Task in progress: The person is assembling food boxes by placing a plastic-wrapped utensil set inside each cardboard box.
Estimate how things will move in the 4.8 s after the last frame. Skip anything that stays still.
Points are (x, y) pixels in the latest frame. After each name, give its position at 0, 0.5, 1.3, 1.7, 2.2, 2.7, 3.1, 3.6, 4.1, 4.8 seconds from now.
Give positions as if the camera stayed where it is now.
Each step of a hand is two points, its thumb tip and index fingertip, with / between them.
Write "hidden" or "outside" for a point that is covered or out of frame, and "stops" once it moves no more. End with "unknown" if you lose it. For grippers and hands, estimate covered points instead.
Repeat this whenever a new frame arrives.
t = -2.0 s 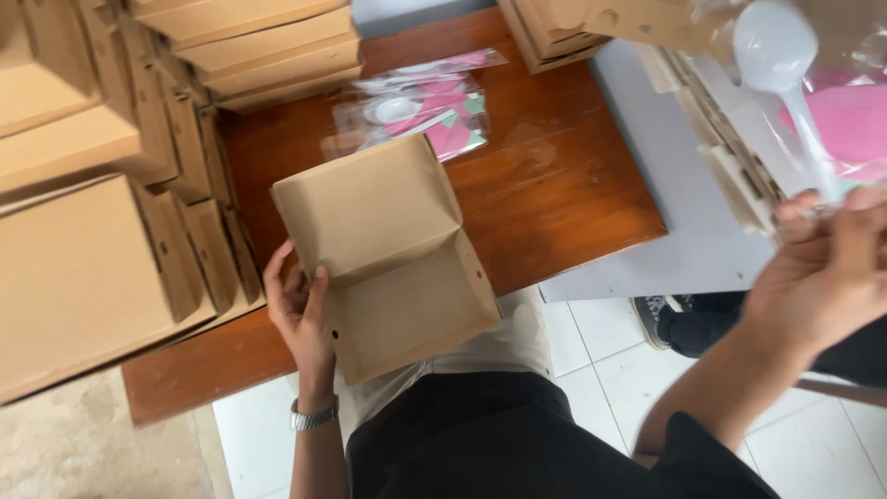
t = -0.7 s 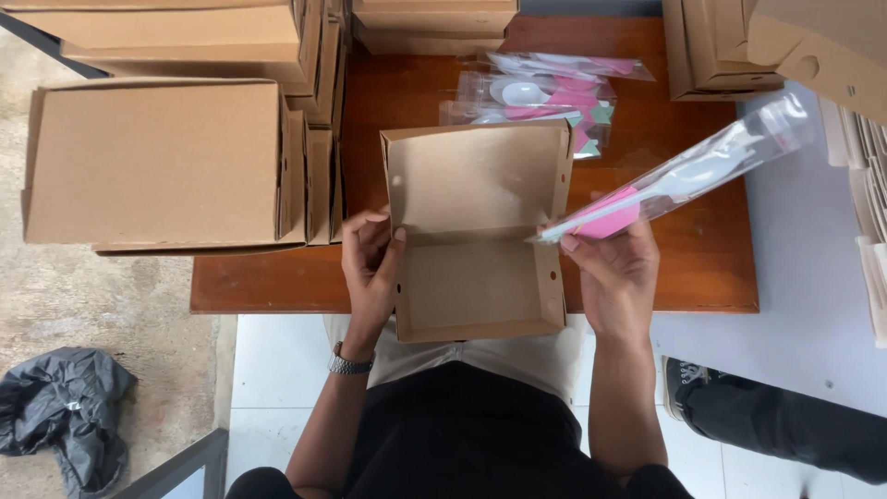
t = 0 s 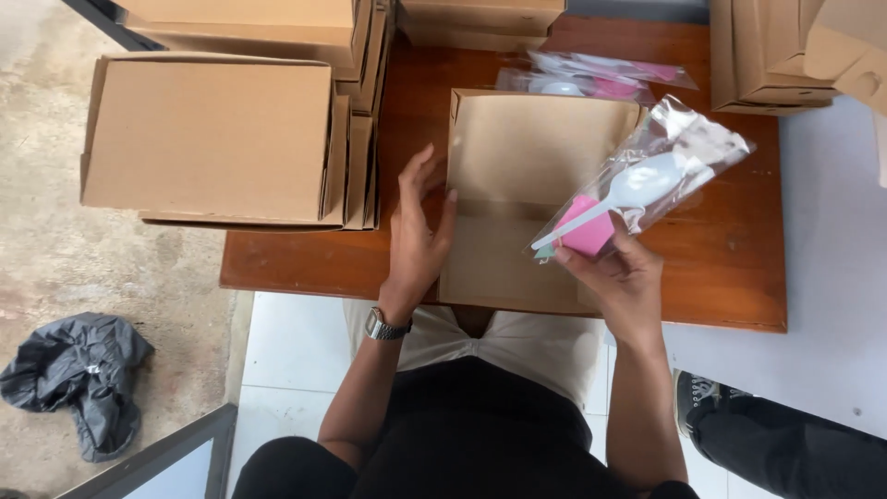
brown cardboard food box: (529, 202) (516, 194) (521, 188) (532, 187) (530, 189) (517, 172) (517, 172) (517, 172) (517, 172) (537, 179)
wrapped spoon with pink napkin: (640, 183) (607, 179) (605, 172) (669, 187) (553, 264) (604, 191) (590, 177) (616, 177) (545, 225) (519, 230)
left hand: (453, 188)/(423, 140) (602, 396)/(614, 384) (460, 214)/(422, 160) (451, 207)/(433, 162) (446, 208)/(428, 165) (515, 284)/(506, 244) (522, 274)/(515, 260) (527, 281)/(508, 238) (527, 284)/(526, 268) (477, 274)/(436, 189)
right hand: (564, 253)/(574, 215) (549, 239)/(558, 212) (563, 244)/(572, 212) (572, 237)/(590, 209) (597, 227)/(586, 218) (549, 268)/(551, 249) (540, 275)/(550, 246) (573, 261)/(582, 251) (536, 300)/(556, 265) (563, 249)/(542, 215)

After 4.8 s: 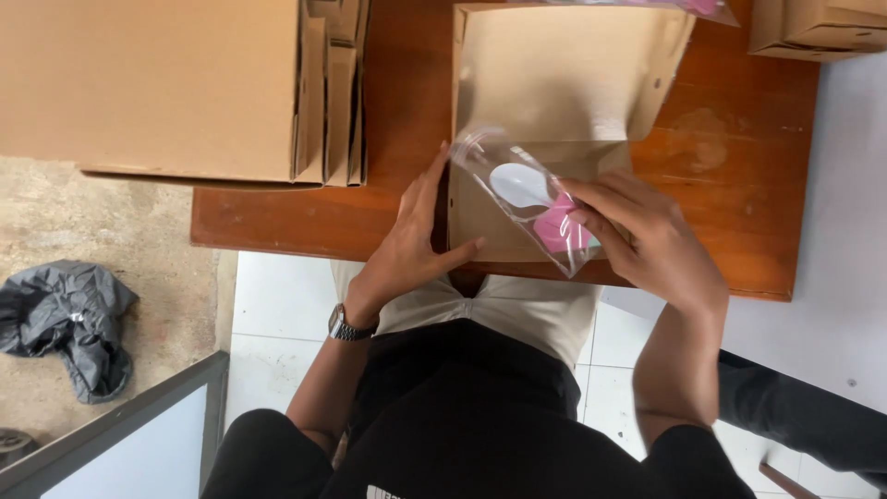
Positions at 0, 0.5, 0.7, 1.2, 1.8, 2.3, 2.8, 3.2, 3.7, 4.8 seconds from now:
brown cardboard food box: (552, 136) (547, 148) (547, 148) (548, 148) (544, 202) (536, 185) (531, 176) (530, 172) (525, 172) (537, 213)
wrapped spoon with pink napkin: (529, 198) (511, 213) (518, 217) (528, 227) (528, 227) hidden hidden hidden hidden hidden
left hand: (477, 242)/(433, 144) (486, 264)/(444, 146) (487, 261)/(443, 144) (450, 142)/(450, 106) (421, 187)/(438, 152) (438, 211)/(432, 148) (434, 203)/(455, 162) (439, 210)/(466, 169) outside/(589, 488) (462, 264)/(455, 217)
right hand: (575, 218)/(555, 179) (536, 222)/(518, 200) (522, 267)/(519, 235) (668, 132)/(656, 112) (683, 232)/(647, 185) (634, 227)/(626, 191) (617, 219)/(611, 190) (607, 218)/(603, 185) (595, 216)/(598, 181) (687, 225)/(649, 195)

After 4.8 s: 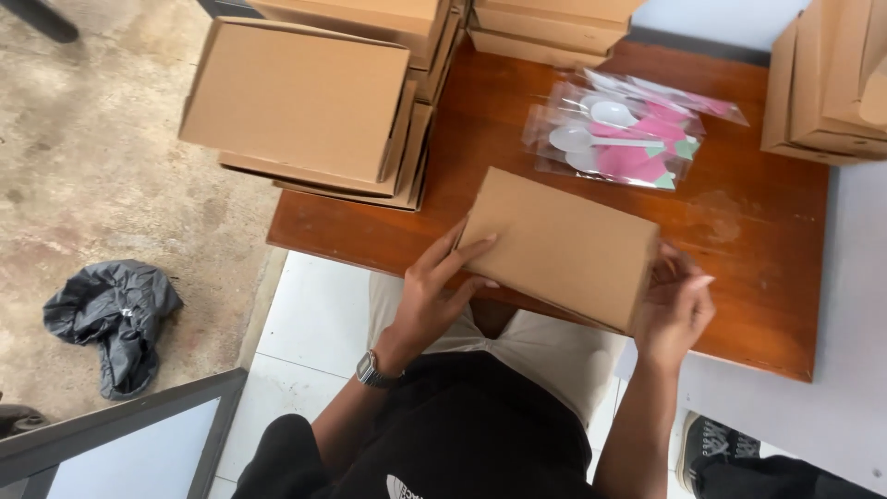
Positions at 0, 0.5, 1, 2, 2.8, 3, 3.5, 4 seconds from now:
brown cardboard food box: (560, 249) (278, 56) (281, 74) (297, 72) stops
left hand: (492, 281)/(492, 237) (231, 161)/(170, 107) (220, 125)/(180, 87) (350, 233)/(337, 228) (492, 247)/(484, 207) (491, 246)/(482, 209) (493, 245)/(486, 210) (498, 242)/(490, 209)
right hand: (692, 280)/(660, 253) (725, 273)/(670, 253) (714, 265)/(666, 251) (670, 303)/(654, 287) outside (822, 310)/(836, 301) unknown

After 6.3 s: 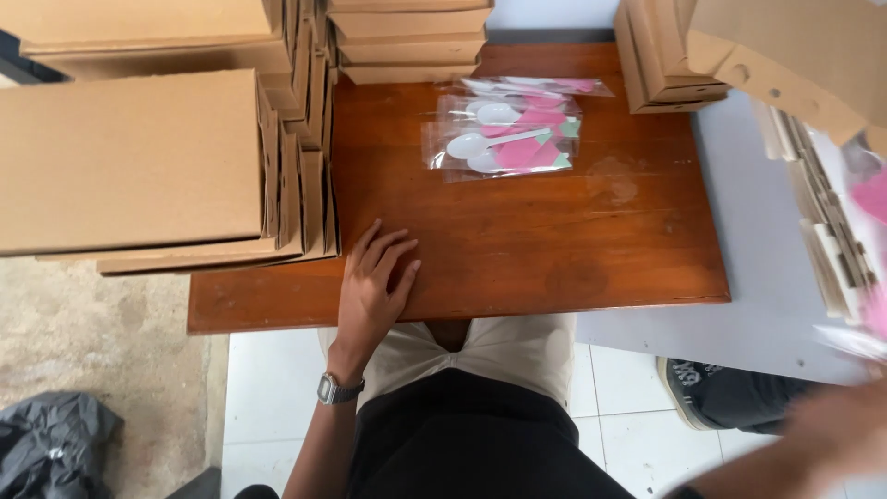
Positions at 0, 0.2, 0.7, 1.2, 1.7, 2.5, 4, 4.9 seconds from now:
wrapped spoon with pink napkin: (868, 298) (528, 199) (468, 211) (469, 224) (446, 210) (459, 215) (495, 215) (495, 244)
left hand: (416, 263)/(412, 242) (448, 270)/(452, 251) (457, 272)/(458, 255) (457, 276)/(455, 254) (454, 275)/(451, 257) (462, 280)/(458, 257) (472, 288)/(456, 252) (474, 293)/(470, 282)
right hand: (796, 315)/(817, 305) (548, 262)/(555, 244) (478, 265)/(475, 261) (464, 274)/(463, 264) (466, 272)/(466, 266) (470, 264)/(470, 260) (486, 272)/(474, 265) (507, 263)/(502, 256)

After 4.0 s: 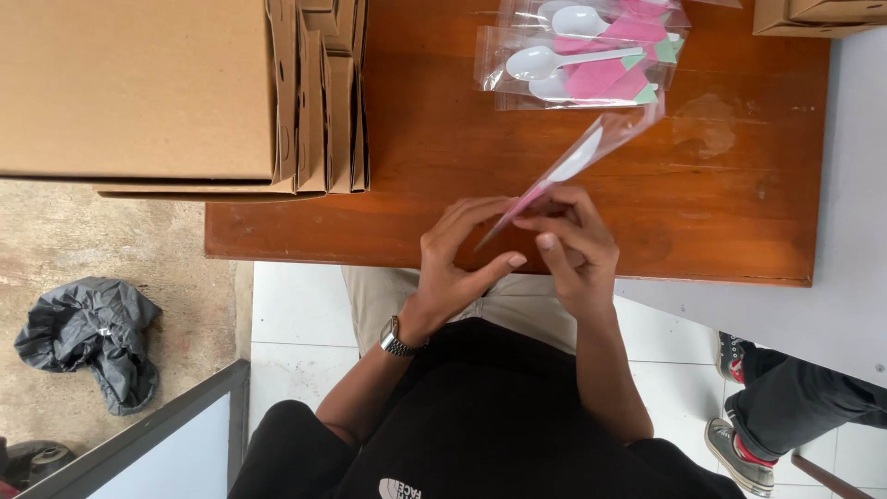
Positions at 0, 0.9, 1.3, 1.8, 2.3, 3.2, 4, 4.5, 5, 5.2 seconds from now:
wrapped spoon with pink napkin: (568, 166) (557, 202) (570, 202) (539, 178) (532, 175) (499, 149) (580, 180) (661, 164) stops
left hand: (522, 251)/(510, 205) (524, 256)/(519, 241) (521, 257)/(523, 247) (506, 237)/(505, 230) (522, 256)/(518, 221) (497, 223)/(495, 201) (509, 233)/(504, 191) (462, 204)/(457, 183) (458, 207)/(456, 189) (433, 187)/(441, 171)
right hand: (541, 232)/(528, 222) (568, 224)/(564, 215) (582, 224)/(576, 214) (535, 249)/(531, 228) (534, 242)/(538, 233) (533, 237)/(541, 217) (569, 222)/(588, 193) outside outside (784, 26)/outside

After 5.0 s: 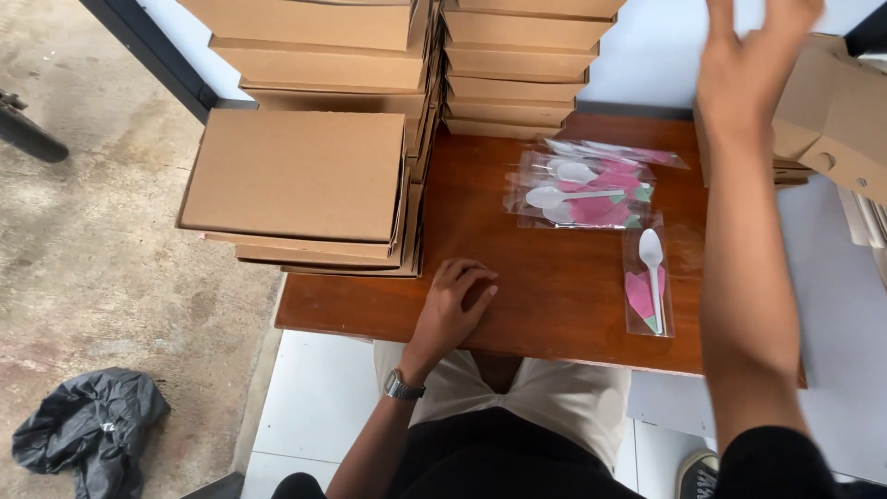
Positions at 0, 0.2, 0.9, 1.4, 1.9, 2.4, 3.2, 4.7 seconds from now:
brown cardboard food box: hidden (592, 168) (543, 296) (541, 278) (545, 278) (542, 279) (536, 258) (555, 299)
left hand: (492, 288)/(490, 275) (473, 272)/(478, 263) (522, 308)/(500, 288) (509, 307)/(483, 261) (508, 315)/(467, 256) (505, 317)/(474, 259) (499, 304)/(507, 285) (507, 340)/(471, 248)
right hand: (727, 11)/outside (692, 174)/(701, 151) (552, 348)/(562, 298) (577, 349)/(566, 318) (583, 345)/(589, 302) (576, 337)/(587, 289) (566, 345)/(559, 315) (652, 243)/(626, 239)

